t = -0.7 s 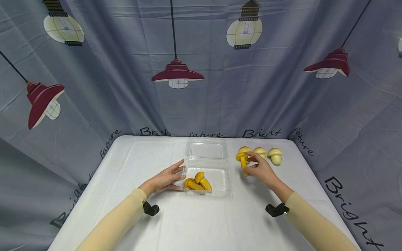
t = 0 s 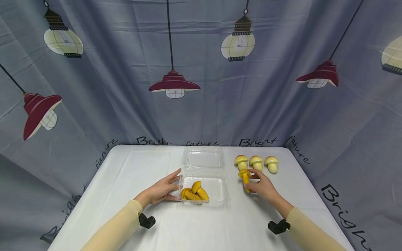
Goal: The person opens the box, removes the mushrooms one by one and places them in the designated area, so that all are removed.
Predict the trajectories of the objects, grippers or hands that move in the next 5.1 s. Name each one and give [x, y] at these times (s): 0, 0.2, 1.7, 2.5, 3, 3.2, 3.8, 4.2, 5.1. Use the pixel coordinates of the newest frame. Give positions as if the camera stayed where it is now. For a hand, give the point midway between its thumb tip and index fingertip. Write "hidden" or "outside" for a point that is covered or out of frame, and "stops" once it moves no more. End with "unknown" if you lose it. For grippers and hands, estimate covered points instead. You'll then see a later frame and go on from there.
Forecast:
right hand: [250, 178] [251, 179] [251, 182] [252, 183] [253, 184] [254, 182] [255, 176] [250, 172] [233, 168]

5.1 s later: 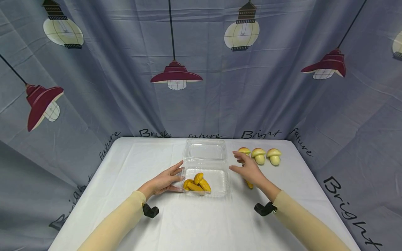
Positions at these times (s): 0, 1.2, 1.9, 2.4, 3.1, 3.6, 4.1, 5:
right hand: [236, 160] [211, 169] [208, 174] [205, 177] [205, 180] stops

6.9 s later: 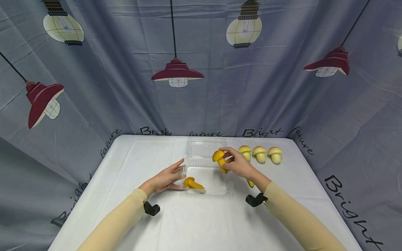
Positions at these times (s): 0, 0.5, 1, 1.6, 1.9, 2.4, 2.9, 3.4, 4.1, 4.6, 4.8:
slender yellow mushroom: [220, 160] [236, 157] [253, 157] [266, 162] [268, 167] [267, 174] [266, 176] stops
right hand: [224, 158] [240, 155] [258, 155] [270, 160] [273, 165] [272, 172] [272, 174] [271, 175] [272, 175] [277, 174] [279, 172]

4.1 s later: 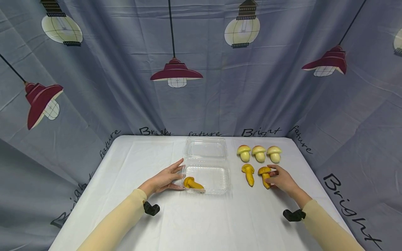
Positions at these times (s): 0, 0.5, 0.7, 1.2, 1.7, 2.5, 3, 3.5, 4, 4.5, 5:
right hand: [271, 174] [276, 173] [278, 171] [268, 163] [250, 159] [216, 164] [206, 175] [199, 180] [195, 182] stops

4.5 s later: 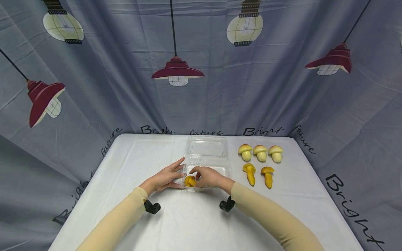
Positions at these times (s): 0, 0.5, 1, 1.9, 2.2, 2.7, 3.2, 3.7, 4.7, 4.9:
slender yellow mushroom: [193, 183] [194, 183] [194, 182] [198, 174] [201, 171] [208, 165] [217, 160] [233, 158] [266, 160] [271, 161]
right hand: [196, 181] [196, 182] [196, 183] [200, 174] [203, 170] [210, 164] [221, 159] [237, 156] [271, 158] [276, 160]

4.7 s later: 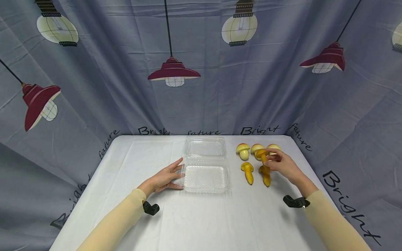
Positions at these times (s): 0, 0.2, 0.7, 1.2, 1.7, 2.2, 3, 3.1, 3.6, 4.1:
slender yellow mushroom: [263, 158] [269, 159] [276, 162] [280, 166] [282, 170] [283, 171] stops
right hand: [269, 157] [274, 158] [282, 160] [286, 164] [287, 167] [288, 169] stops

